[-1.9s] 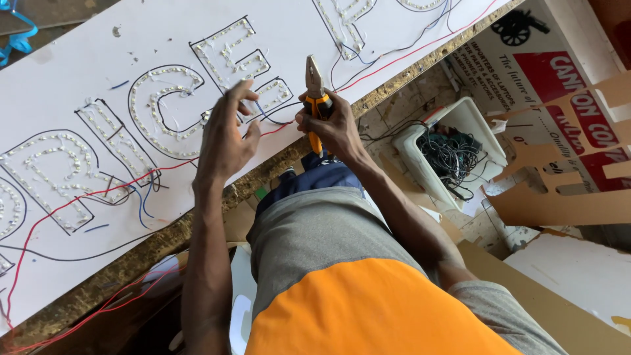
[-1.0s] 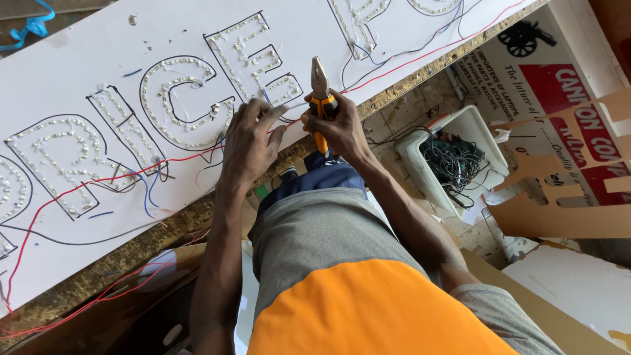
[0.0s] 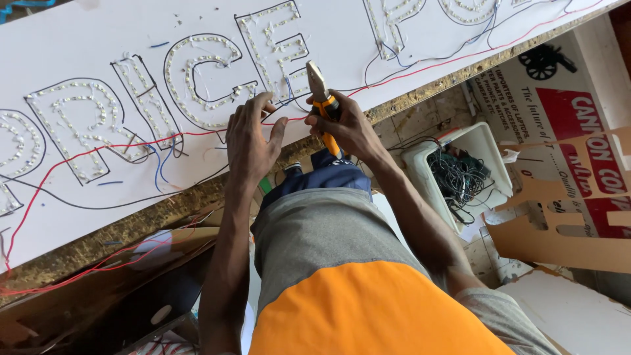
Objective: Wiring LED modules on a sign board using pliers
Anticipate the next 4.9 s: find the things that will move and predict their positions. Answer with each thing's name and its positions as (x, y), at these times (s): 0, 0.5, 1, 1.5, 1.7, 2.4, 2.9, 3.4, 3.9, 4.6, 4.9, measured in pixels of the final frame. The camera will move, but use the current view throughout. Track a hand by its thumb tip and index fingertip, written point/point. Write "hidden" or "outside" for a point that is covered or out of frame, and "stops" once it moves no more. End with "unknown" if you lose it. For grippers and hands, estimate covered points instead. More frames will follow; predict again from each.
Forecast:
orange and black pliers: (322, 105) (326, 121) (305, 123) (297, 118) (294, 119) (300, 118) (299, 121) (297, 109) (302, 110) (305, 105) (310, 108)
long black wire: (217, 173) (213, 179) (191, 192) (199, 185) (197, 186) (187, 156) (179, 138) (175, 119) (170, 83) (176, 117) (182, 127)
left hand: (283, 118)/(272, 99) (276, 109)/(276, 112) (270, 101)/(274, 99) (280, 112)/(282, 109) (278, 115)/(279, 112) (252, 110)/(269, 99) (251, 97)/(266, 93) (237, 84)/(260, 69) (249, 70)/(266, 76) (289, 95)/(291, 86) (297, 97)/(297, 95)
right hand: (305, 121)/(306, 106) (326, 142)/(320, 121) (302, 143)/(301, 120) (293, 145)/(289, 121) (294, 149)/(289, 124) (289, 141)/(287, 119) (287, 142)/(281, 111) (293, 132)/(281, 98) (291, 129)/(290, 106) (299, 134)/(292, 100) (299, 136)/(291, 101)

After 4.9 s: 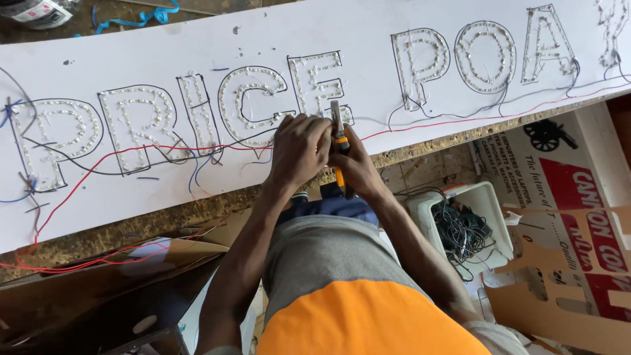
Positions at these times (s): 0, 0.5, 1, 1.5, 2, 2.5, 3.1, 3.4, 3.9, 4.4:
orange and black pliers: (340, 141) (365, 137) (389, 118) (369, 116) stops
left hand: (331, 130)/(331, 128) (324, 116)/(327, 118) (318, 107)/(321, 112) (319, 116)/(323, 122) (326, 135)/(335, 138) (332, 142)/(328, 148) (324, 143)/(324, 144) (326, 138)/(323, 141) stops
right hand: (325, 164)/(323, 132) (373, 150)/(358, 127) (343, 139)/(339, 109) (320, 138)/(318, 139) (331, 141)/(327, 142) (328, 134)/(327, 139) (327, 134)/(326, 140) (324, 129)/(327, 138) (327, 127)/(327, 127) (325, 128)/(325, 129)

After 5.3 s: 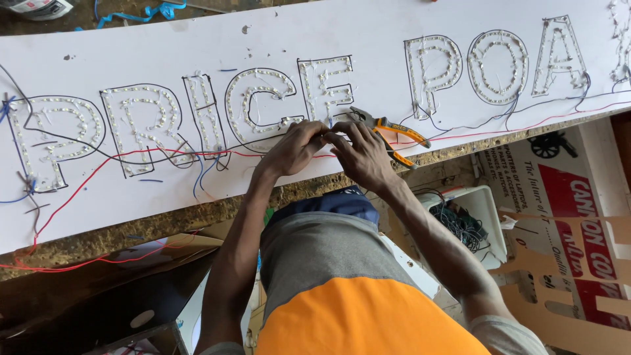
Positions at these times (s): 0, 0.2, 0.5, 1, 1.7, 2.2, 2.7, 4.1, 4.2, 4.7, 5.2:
right hand: (334, 143)/(328, 138) (332, 139)/(327, 137) (332, 137)/(327, 139) (331, 132)/(333, 132) (342, 126)/(337, 118) (332, 136)/(330, 140) (331, 140)/(334, 150) (335, 148)/(331, 142) (334, 145)/(331, 141) (329, 136)/(326, 138) (331, 135)/(329, 139)

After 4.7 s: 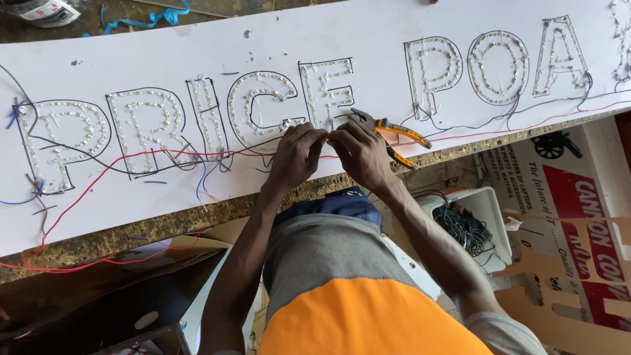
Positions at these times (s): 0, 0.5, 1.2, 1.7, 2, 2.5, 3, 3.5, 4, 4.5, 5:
right hand: (330, 138)/(327, 140) (332, 136)/(331, 141) (332, 136)/(332, 139) (327, 132)/(332, 134) (330, 133)/(333, 133) (334, 134)/(332, 115) (339, 147)/(330, 144) (334, 148)/(332, 143) (333, 147)/(335, 158) (329, 137)/(331, 146) (331, 137)/(333, 137)

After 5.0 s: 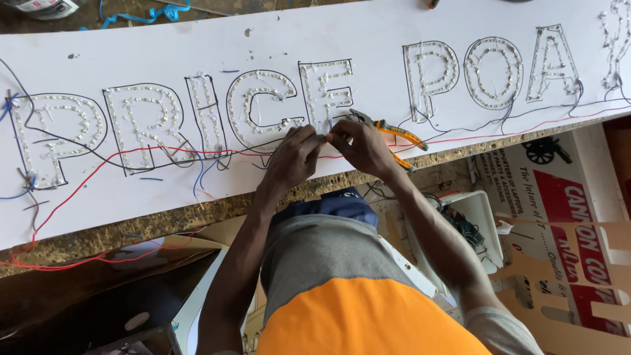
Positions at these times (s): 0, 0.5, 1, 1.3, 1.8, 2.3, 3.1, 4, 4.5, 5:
right hand: (330, 137)/(332, 137) (329, 136)/(326, 138) (327, 141)/(329, 143) (329, 145)/(329, 156) (329, 136)/(331, 139) (326, 136)/(331, 141) (329, 133)/(325, 136) (332, 141)/(326, 139) (326, 128)/(326, 132) (327, 139)/(330, 136)

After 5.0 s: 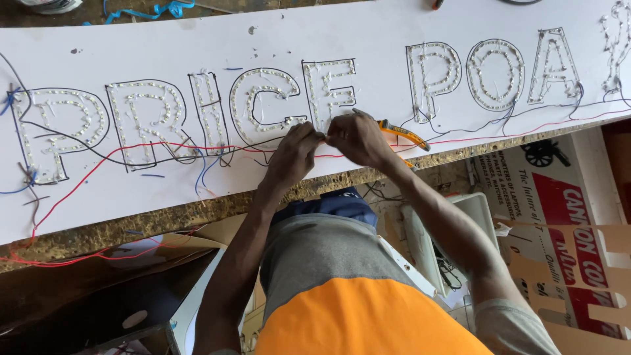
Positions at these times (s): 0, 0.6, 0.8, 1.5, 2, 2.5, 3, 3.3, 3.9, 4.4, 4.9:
orange and black pliers: (386, 128) (386, 128) (386, 128) (386, 128) (386, 128) (386, 128) (386, 128) (386, 128) (386, 128) (386, 133) (424, 64)
long black wire: (264, 142) (263, 144) (264, 146) (262, 144) (263, 143) (265, 142) (262, 142) (263, 141) (263, 141) (265, 146) (254, 151)
left hand: (321, 141)/(323, 144) (322, 136)/(322, 136) (320, 138)/(320, 140) (316, 137)/(319, 136) (317, 141)/(322, 140) (315, 137)/(322, 137) (319, 135)/(319, 137) (317, 138)/(320, 139) (327, 141)/(329, 137) (330, 141)/(323, 146) (318, 138)/(313, 117)
right hand: (328, 138)/(332, 136) (331, 130)/(325, 134) (327, 130)/(326, 135) (328, 128)/(327, 132) (325, 135)/(333, 139) (325, 133)/(326, 120) (326, 129)/(327, 136) (327, 136)/(328, 133) (337, 130)/(335, 129) (381, 148)/(385, 120) (402, 76)/(410, 54)

